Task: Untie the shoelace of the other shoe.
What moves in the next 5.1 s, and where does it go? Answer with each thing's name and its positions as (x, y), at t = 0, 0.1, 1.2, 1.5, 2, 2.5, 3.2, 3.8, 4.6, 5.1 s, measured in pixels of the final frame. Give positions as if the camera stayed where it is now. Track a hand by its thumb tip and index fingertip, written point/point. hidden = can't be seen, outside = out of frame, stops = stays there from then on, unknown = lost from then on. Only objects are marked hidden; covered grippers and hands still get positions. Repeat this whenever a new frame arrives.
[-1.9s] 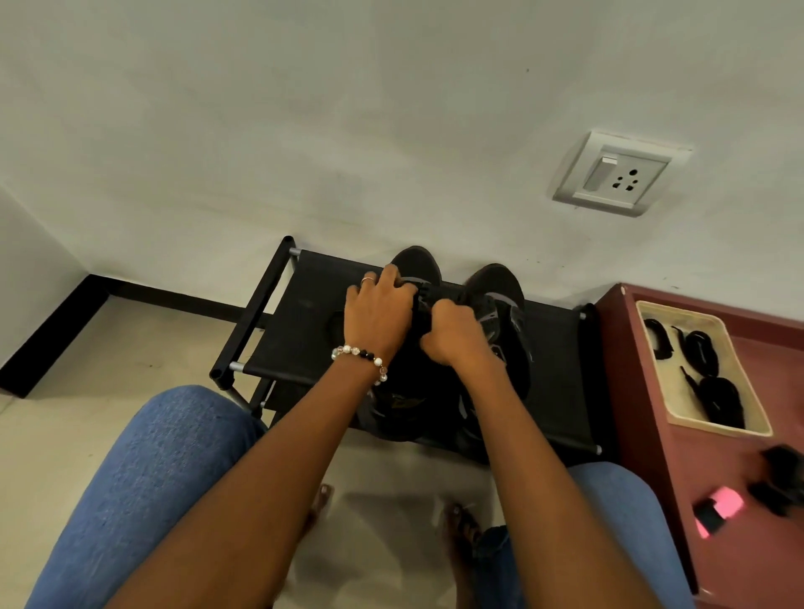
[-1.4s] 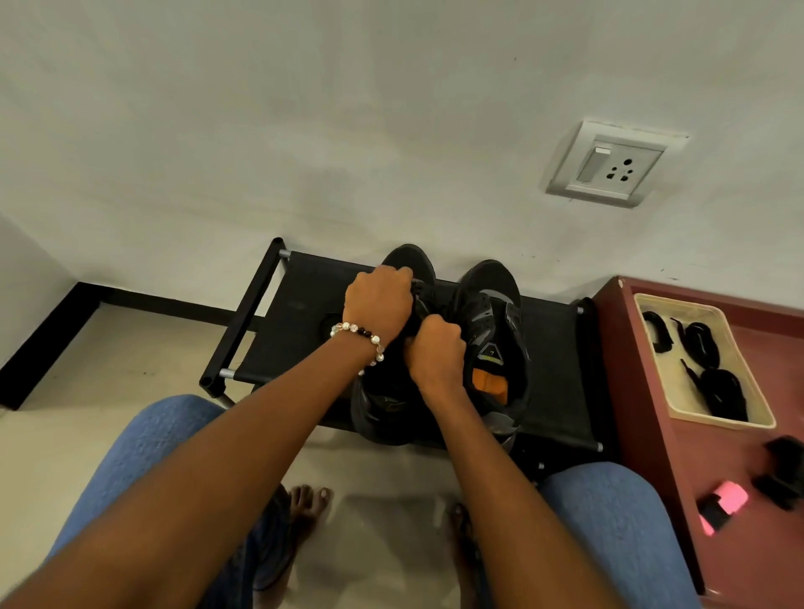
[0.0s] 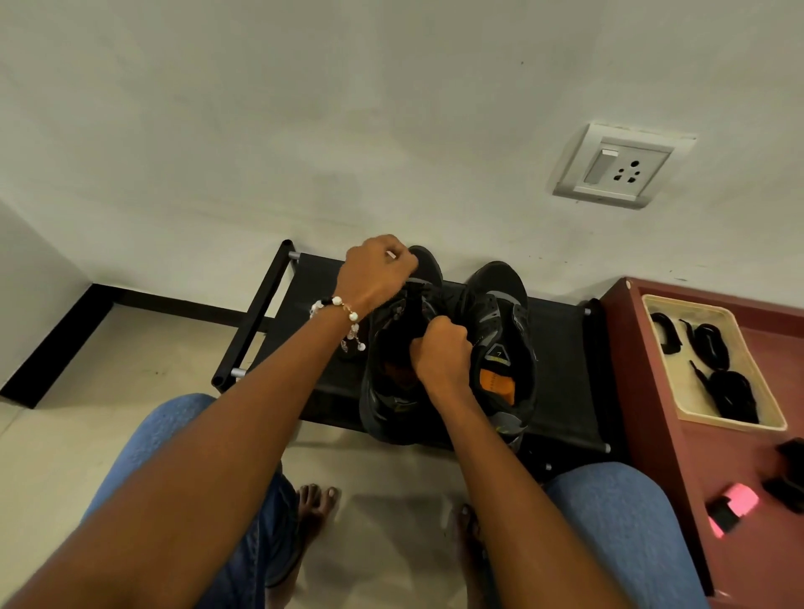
black shoelace: (410, 276) (415, 290) (416, 291) (416, 288) (405, 271) (414, 289) (404, 286) (412, 297) (406, 294) (421, 296)
left hand: (410, 256)/(411, 262) (424, 290)/(416, 291) (413, 297)/(411, 292) (412, 284)/(398, 294) (413, 247)/(410, 249) (409, 289)/(400, 302) (394, 257)/(397, 267) (405, 328)/(390, 323) (385, 326)/(376, 320) (381, 325)/(373, 323)
right hand: (426, 335)/(435, 336) (427, 334)/(434, 335) (430, 334)/(436, 334) (431, 334)/(437, 334) (429, 335)/(435, 336) (429, 333)/(436, 334) (423, 334)/(435, 334) (418, 316)/(426, 281) (415, 304)/(417, 285) (443, 290)/(437, 290)

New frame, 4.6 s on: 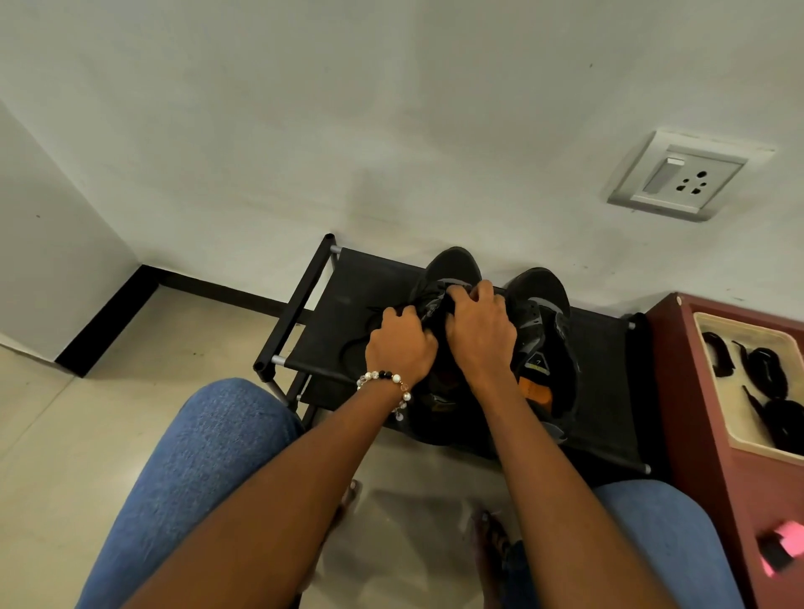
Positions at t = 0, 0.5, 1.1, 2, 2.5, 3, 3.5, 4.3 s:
black shoelace: (446, 294) (462, 297) (456, 292) (457, 286) (442, 293) (467, 281) (441, 295) (465, 289)
right hand: (455, 305)/(457, 285) (485, 293)/(480, 292) (460, 285)/(452, 290) (469, 274)/(460, 277) (443, 301)/(447, 275) (488, 267)/(481, 266) (444, 301)/(446, 295) (494, 282)/(488, 278)

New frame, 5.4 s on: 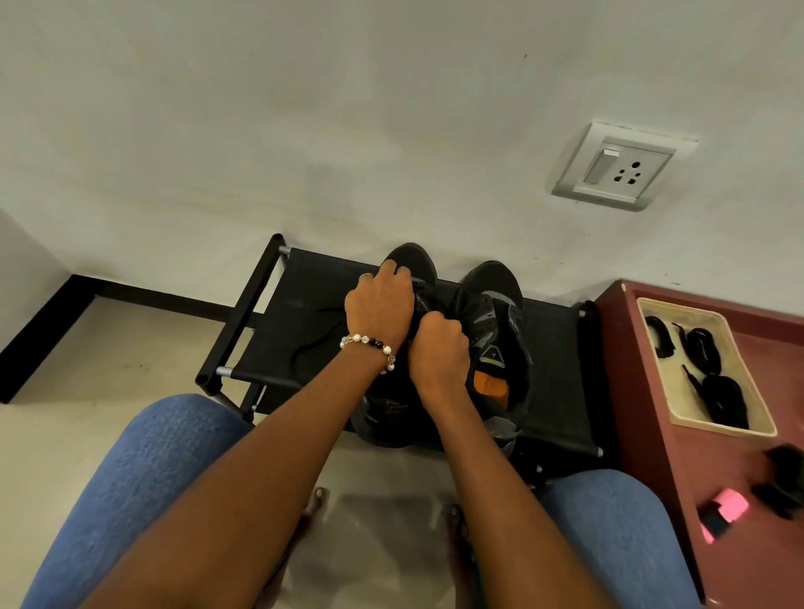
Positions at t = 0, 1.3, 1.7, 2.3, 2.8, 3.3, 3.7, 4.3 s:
black shoelace: (410, 286) (396, 281) (409, 288) (392, 259) (410, 288) (394, 260) (406, 272) (410, 288)
left hand: (399, 275)/(397, 281) (390, 264)/(396, 267) (410, 289)/(405, 297) (368, 231)/(382, 227) (406, 293)/(406, 291) (382, 235)/(392, 231) (415, 253)/(416, 259) (401, 282)/(399, 289)

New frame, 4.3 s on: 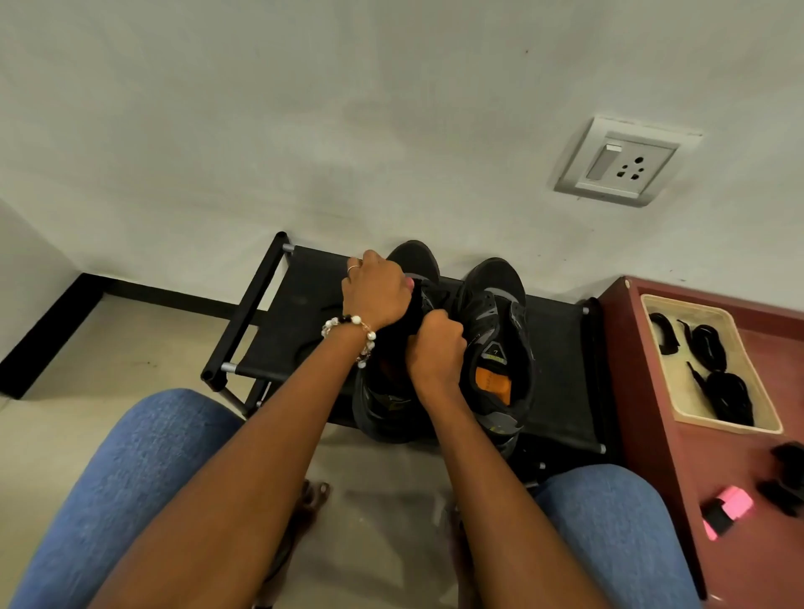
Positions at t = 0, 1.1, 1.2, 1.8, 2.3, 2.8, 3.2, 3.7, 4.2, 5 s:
black shoelace: (411, 284) (416, 284) (413, 284) (381, 288) (402, 286) (403, 287) (416, 281) (404, 289) (413, 281) (434, 278)
left hand: (402, 278)/(400, 286) (406, 277)/(399, 285) (404, 280)/(395, 290) (353, 277)/(351, 280) (382, 319)/(370, 320) (374, 310)/(369, 321) stops
right hand: (429, 329)/(435, 326) (431, 323)/(434, 324) (431, 323)/(434, 325) (419, 329)/(429, 325) (412, 310)/(409, 294) (408, 294)/(411, 290) (430, 277)/(434, 265) (409, 292)/(399, 279) (416, 275)/(409, 285) (461, 236)/(446, 242)

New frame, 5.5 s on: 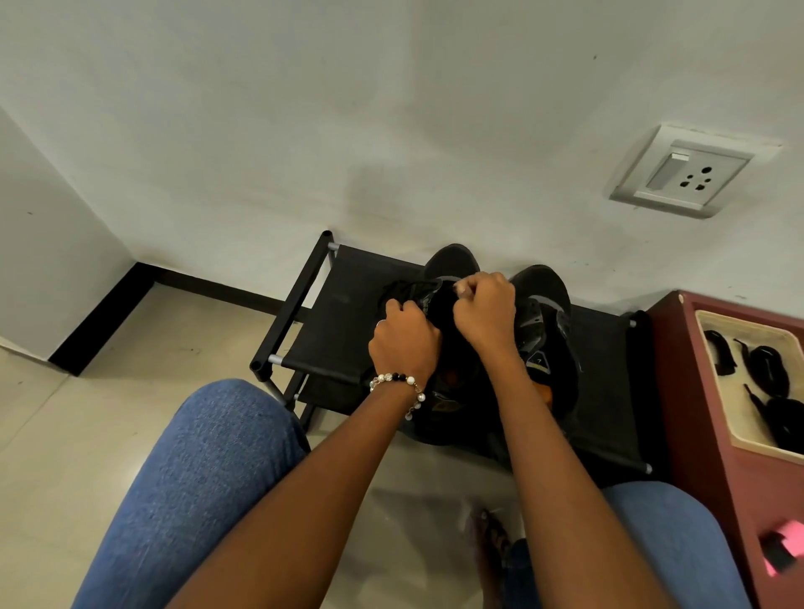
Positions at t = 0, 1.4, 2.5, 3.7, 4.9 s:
black shoelace: (454, 289) (469, 278) (444, 291) (449, 285) (449, 285)
right hand: (466, 292)/(453, 297) (484, 255)/(476, 254) (449, 293)/(451, 289) (451, 292)/(447, 305) (450, 284)/(448, 286)

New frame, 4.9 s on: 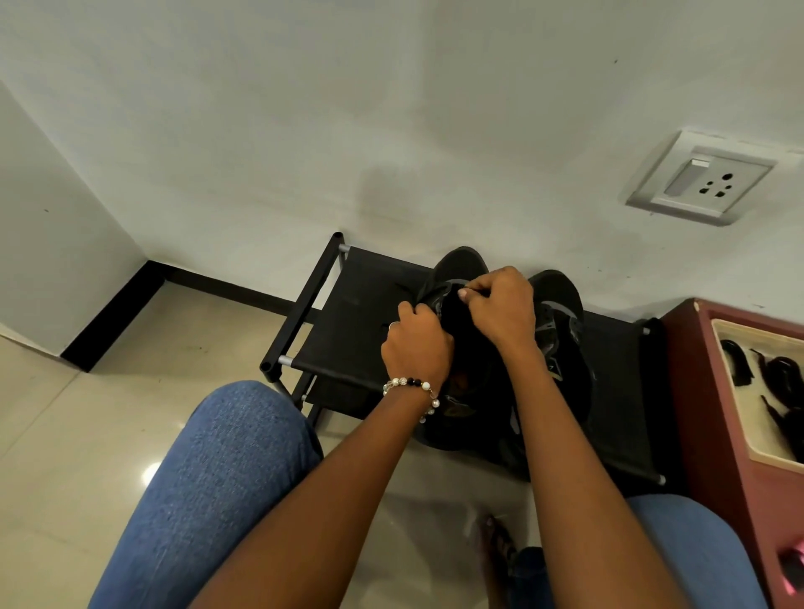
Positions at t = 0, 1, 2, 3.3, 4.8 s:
left hand: (431, 319)/(424, 324) (430, 318)/(424, 326) (431, 317)/(424, 326) (430, 318)/(426, 326) (457, 261)/(456, 270)
right hand: (462, 288)/(460, 290) (465, 289)/(464, 296) (464, 287)/(467, 291) (456, 286)/(461, 291) (478, 341)/(483, 345)

